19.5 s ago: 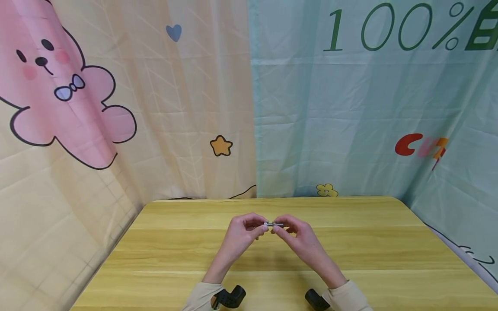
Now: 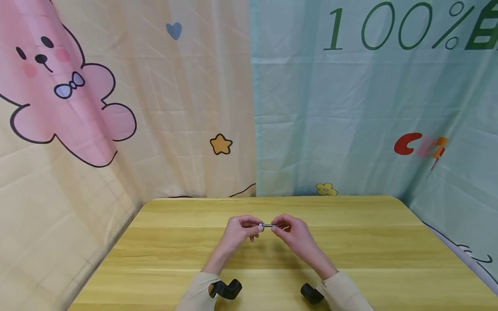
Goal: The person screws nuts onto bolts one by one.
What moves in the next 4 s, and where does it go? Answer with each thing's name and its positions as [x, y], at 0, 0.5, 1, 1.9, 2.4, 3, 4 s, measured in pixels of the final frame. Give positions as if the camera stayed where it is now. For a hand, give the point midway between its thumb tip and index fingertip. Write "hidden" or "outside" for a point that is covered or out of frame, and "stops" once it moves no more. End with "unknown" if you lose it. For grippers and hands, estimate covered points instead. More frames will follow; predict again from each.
left hand: [262, 227] [259, 228] [257, 228] [256, 228] [256, 227] [253, 223] unknown

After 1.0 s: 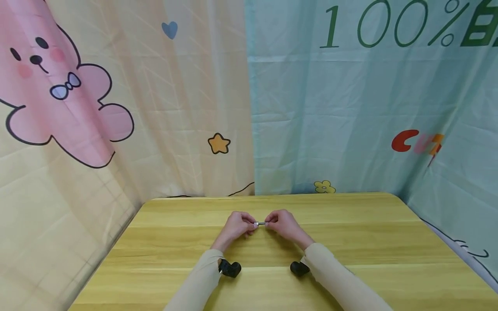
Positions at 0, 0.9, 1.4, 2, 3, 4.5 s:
right hand: [264, 226] [264, 227] [265, 226] [267, 222] [273, 220] [266, 230]

